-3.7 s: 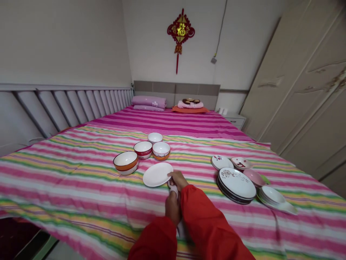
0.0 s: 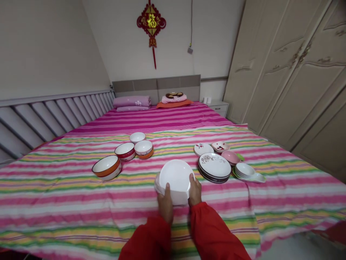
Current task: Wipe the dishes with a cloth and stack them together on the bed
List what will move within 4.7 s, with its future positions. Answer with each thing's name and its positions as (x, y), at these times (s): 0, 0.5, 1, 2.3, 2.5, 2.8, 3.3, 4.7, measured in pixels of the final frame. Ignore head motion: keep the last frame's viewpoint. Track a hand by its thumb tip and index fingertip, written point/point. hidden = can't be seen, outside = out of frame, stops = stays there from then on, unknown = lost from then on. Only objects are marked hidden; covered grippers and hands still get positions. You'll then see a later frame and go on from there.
pale wiping cloth: (173, 195) (162, 195) (176, 199) (174, 203) (161, 199) (173, 196) (172, 199) (169, 170)
left hand: (170, 182)/(169, 183) (167, 177)/(166, 176) (171, 184)/(170, 182) (175, 183)/(174, 179) (168, 179)/(168, 177) (170, 180)/(167, 176) (170, 184)/(169, 182) (170, 174)/(170, 169)
right hand: (191, 172)/(186, 173) (186, 173)/(181, 175) (188, 172)/(185, 175) (189, 172)/(184, 174) (187, 173)/(182, 175) (190, 172)/(185, 174) (183, 175)/(183, 178) (189, 173)/(184, 172)

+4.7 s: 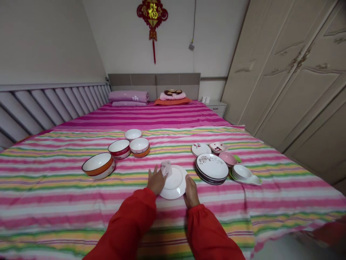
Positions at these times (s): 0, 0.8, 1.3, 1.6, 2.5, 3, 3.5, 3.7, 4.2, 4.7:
plain white plate: (173, 182) (174, 183) (171, 180) (172, 179) (176, 180) (166, 176) (170, 176) (178, 174) (209, 169) (211, 167)
pale wiping cloth: (165, 170) (177, 166) (173, 189) (186, 177) (169, 185) (149, 178) (142, 181) stops
left hand: (166, 175)/(167, 169) (175, 168)/(176, 166) (170, 202)/(174, 189) (187, 178)/(188, 170) (164, 191)/(168, 179) (158, 174)/(157, 174) (143, 184)/(143, 183) stops
right hand: (186, 174)/(180, 173) (187, 173)/(181, 173) (187, 174)/(181, 173) (186, 174)/(182, 172) (190, 172)/(181, 175) (180, 175)/(179, 183) (184, 173)/(182, 181) (192, 173)/(189, 179) (220, 172)/(218, 179) (225, 170)/(219, 179)

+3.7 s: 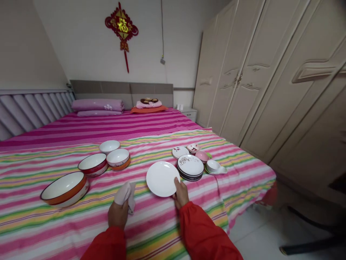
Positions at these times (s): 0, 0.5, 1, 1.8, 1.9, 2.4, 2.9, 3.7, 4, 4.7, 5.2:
plain white plate: (163, 179) (189, 169) (190, 167) stops
pale wiping cloth: (126, 195) (126, 195) (126, 194) (127, 197) (128, 198) (128, 198) (128, 196) (126, 189) (126, 186) (149, 193) (149, 194)
white bowl with pink pattern: (118, 157) (118, 157) (118, 157) (118, 157) (118, 157) (118, 159) (122, 154) (156, 185) (156, 184) (152, 191) (151, 191)
right hand: (175, 175)/(173, 182) (198, 169)/(197, 176) (201, 167)/(198, 176) (161, 169)/(165, 180) (148, 165)/(153, 176) (124, 157)/(127, 162) (131, 159)/(130, 162) (162, 192)/(161, 185) (161, 190)/(163, 184) (157, 192)/(159, 181) (158, 191)/(158, 180)

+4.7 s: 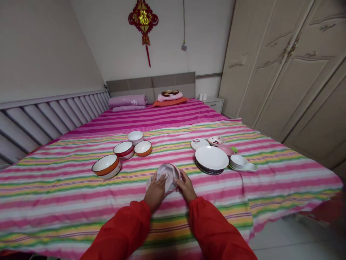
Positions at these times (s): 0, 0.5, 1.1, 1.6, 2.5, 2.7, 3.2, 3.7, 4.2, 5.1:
pale wiping cloth: (167, 178) (167, 179) (166, 179) (167, 181) (166, 182) (168, 184) (168, 184) (170, 176) (167, 186) (158, 173)
left hand: (170, 189)/(170, 182) (169, 190)/(170, 183) (169, 189)/(170, 182) (175, 187)/(175, 179) (174, 185)/(174, 181) (178, 186)/(180, 181) (180, 187)/(182, 180) (179, 183)/(181, 174) (168, 176)/(169, 186) (166, 177)/(166, 173)
right hand: (174, 178)/(177, 169) (175, 177)/(176, 168) (174, 178)/(176, 168) (175, 177)/(176, 168) (174, 178)/(175, 168) (176, 176)/(176, 168) (176, 177)/(176, 168) (178, 173)/(175, 168) (179, 173)/(176, 170) (178, 179)/(176, 172)

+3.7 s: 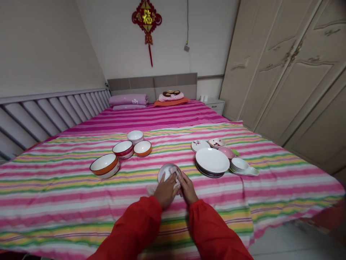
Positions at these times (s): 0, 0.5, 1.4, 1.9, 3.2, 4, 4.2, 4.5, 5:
pale wiping cloth: (169, 178) (167, 188) (157, 175) (159, 181) (149, 189) (175, 232) (150, 188) (152, 190) (174, 232)
white bowl with pink pattern: (170, 177) (170, 178) (173, 184) (174, 192) (168, 197) stops
left hand: (179, 185)/(181, 176) (167, 178)/(169, 188) (166, 178)/(165, 174) (165, 185)/(166, 174) (158, 196)/(161, 182) (168, 194)/(169, 186) (158, 196)/(162, 183) (161, 198)/(165, 184) (165, 194)/(166, 185)
right hand: (178, 175)/(175, 170) (179, 175)/(176, 171) (178, 181)/(176, 174) (179, 180)/(181, 169) (166, 207)/(168, 179) (173, 198)/(177, 175) (165, 208)/(168, 178) (168, 204)/(175, 174) (171, 198)/(175, 175)

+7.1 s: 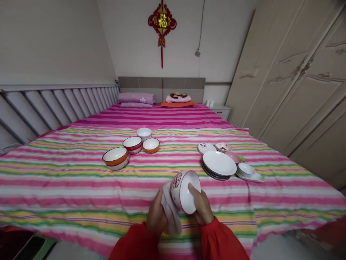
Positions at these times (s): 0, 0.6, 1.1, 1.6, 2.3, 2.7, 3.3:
pale wiping cloth: (170, 210) (164, 197) (162, 194) (162, 192) (165, 192) (167, 194) (163, 185)
white bowl with pink pattern: (185, 191) (149, 162) (137, 163) stops
small orange bowl: (151, 146) (151, 146) (151, 146) (151, 147) (174, 168) (177, 177) (179, 179)
left hand: (164, 185)/(176, 183) (161, 177)/(164, 173) (160, 181)/(164, 178) (159, 180)/(164, 177) (160, 173)/(167, 172) (170, 169)/(167, 165) (171, 173)/(169, 166)
right hand: (188, 183)/(185, 184) (156, 163)/(157, 164) (145, 159)/(145, 166) (153, 149)/(154, 149) (178, 175)/(176, 167) (182, 171)/(182, 164) (186, 173)/(185, 167)

